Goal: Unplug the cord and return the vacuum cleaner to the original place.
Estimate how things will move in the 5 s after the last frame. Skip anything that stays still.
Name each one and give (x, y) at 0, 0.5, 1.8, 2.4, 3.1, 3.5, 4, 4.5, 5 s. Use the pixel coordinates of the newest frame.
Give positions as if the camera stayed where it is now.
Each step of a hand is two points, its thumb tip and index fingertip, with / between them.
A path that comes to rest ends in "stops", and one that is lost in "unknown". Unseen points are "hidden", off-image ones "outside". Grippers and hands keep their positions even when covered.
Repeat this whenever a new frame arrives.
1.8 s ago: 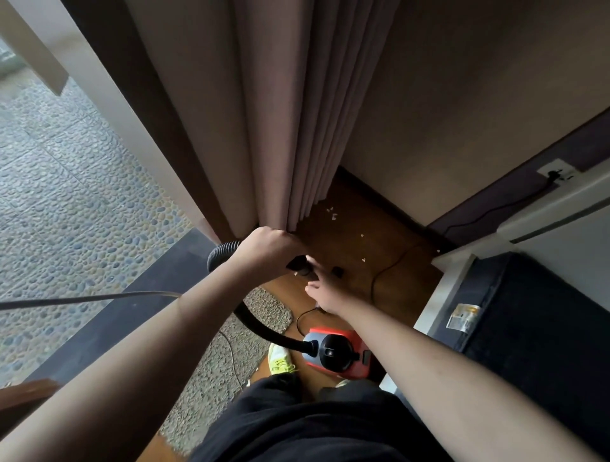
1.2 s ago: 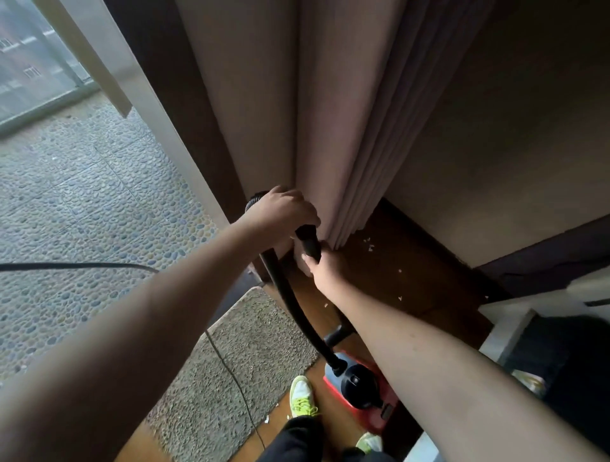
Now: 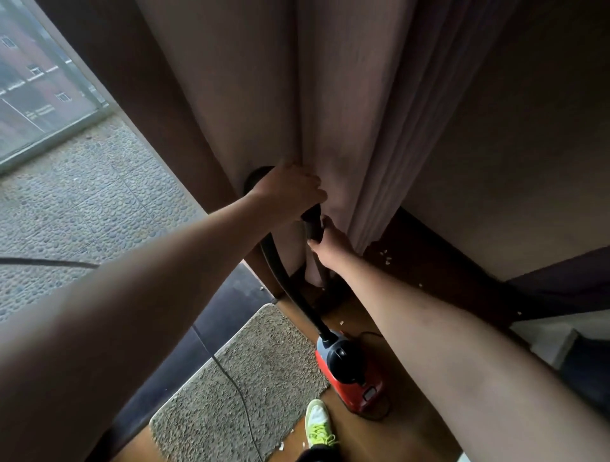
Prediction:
black vacuum wand with hose: (315, 229) (318, 263) (325, 235) (323, 252) (317, 254) stops
left hand: (300, 205)/(315, 194) (314, 236)/(322, 222) (315, 201)/(326, 191) (324, 242)/(341, 211) (537, 386)/(521, 335) outside outside outside outside
right hand: (308, 239)/(319, 218) (341, 285)/(343, 261) (328, 259)/(333, 231) (367, 278)/(368, 250) (577, 418)/(593, 371) outside outside outside outside

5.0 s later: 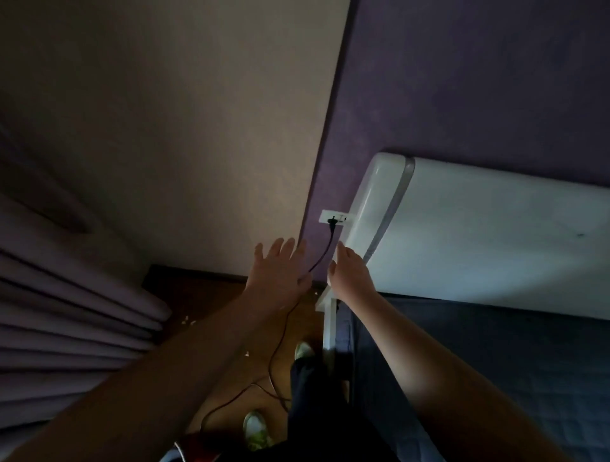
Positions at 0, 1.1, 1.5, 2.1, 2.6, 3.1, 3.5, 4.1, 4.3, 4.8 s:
black power cord with plug: (332, 223) (333, 224) (315, 258) (243, 255) (129, 202) (99, 266) (39, 270) outside outside outside
left hand: (311, 269)/(304, 235) (296, 245)/(283, 226) (288, 262)/(277, 238) (243, 333)/(233, 309) (166, 315)/(178, 332) outside outside outside outside outside
right hand: (331, 261)/(341, 240) (321, 241)/(325, 236) (304, 263)/(311, 257) (231, 262)/(224, 270) (85, 227)/(82, 246) (91, 264)/(77, 278) (38, 283)/(26, 287) (57, 304)/(66, 311) (13, 311)/(38, 326) outside

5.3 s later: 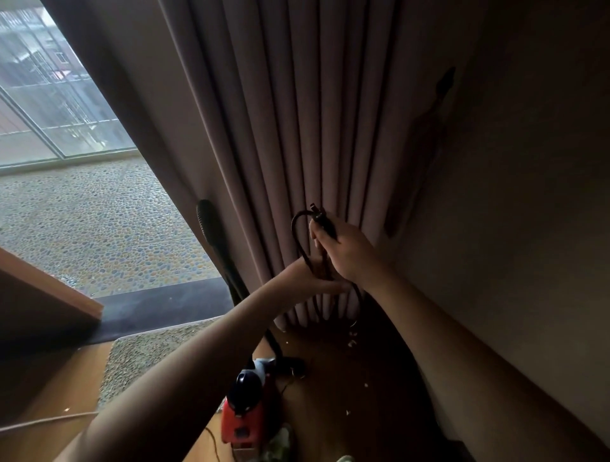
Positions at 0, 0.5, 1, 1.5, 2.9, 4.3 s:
black power cord with plug: (313, 243) (306, 261) (213, 240) (148, 294) (204, 331) (220, 337)
left hand: (345, 287)/(348, 276) (318, 279)/(328, 285) (229, 236)/(235, 256) (144, 287)/(150, 299) (203, 338)/(183, 346) (217, 340)/(205, 346)
right hand: (313, 222)/(312, 239) (317, 249)/(311, 236) (260, 361)/(268, 328) (241, 373)/(245, 384) (228, 354)/(226, 352) (244, 367)/(231, 374)

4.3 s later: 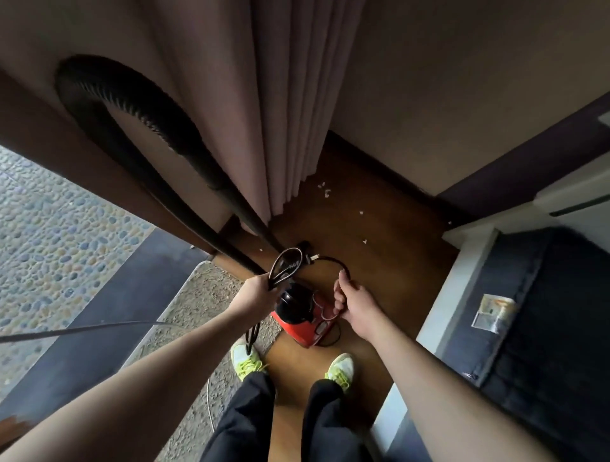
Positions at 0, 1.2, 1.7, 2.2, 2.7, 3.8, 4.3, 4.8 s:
black power cord with plug: (283, 274) (336, 312) (331, 303) (333, 314) (318, 315) (301, 309) (298, 307) (294, 300)
left hand: (284, 280)/(280, 297) (333, 341)/(331, 318) (329, 305)/(324, 312) (307, 310)/(313, 313) (313, 316)/(311, 335) (286, 297)/(293, 302) (284, 296)/(285, 304) (274, 279)/(273, 280)
right hand: (339, 272)/(338, 290) (323, 301)/(314, 315) (329, 288)/(323, 294) (324, 301)/(319, 298) (307, 305)/(306, 316) (308, 303)/(300, 282) (303, 301)/(302, 299) (288, 308)/(296, 298)

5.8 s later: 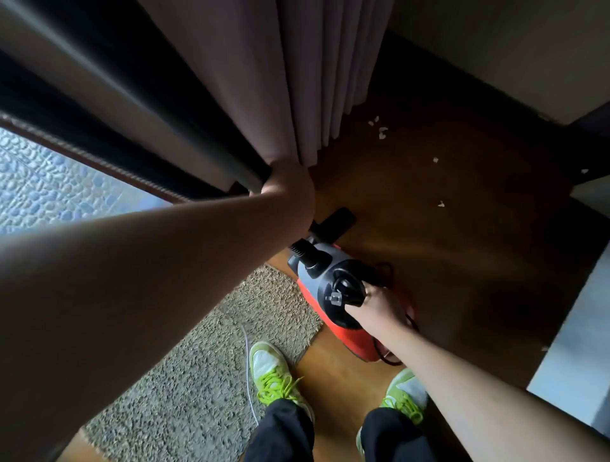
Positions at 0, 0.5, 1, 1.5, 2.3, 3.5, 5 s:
red canister vacuum cleaner: (351, 301) (411, 329) (492, 421) (336, 423) hidden hidden hidden
black vacuum wand with hose: (182, 150) outside hidden hidden hidden hidden hidden
black power cord with plug: (346, 293) (404, 328) hidden hidden hidden hidden hidden
right hand: (348, 301)/(350, 295) (416, 331)/(437, 350) unknown

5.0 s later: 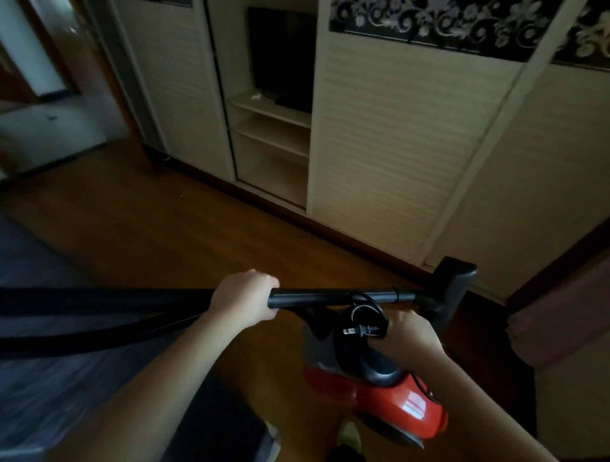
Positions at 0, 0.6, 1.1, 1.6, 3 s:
red canister vacuum cleaner: (372, 378) (345, 253) (258, 206) (217, 172) (80, 123)
black vacuum wand with hose: (205, 300) (197, 252) (127, 228) (103, 185) outside
black power cord with plug: (367, 324) (326, 227) (246, 188) (202, 158) (65, 114)
left hand: (279, 304)/(276, 297) (258, 234)/(256, 226) (183, 206)/(178, 205) (147, 170)/(145, 170) (8, 123)/outside
right hand: (367, 333)/(376, 333) (332, 229)/(338, 229) (251, 196)/(255, 187) (205, 159)/(212, 160) (70, 116)/(76, 113)

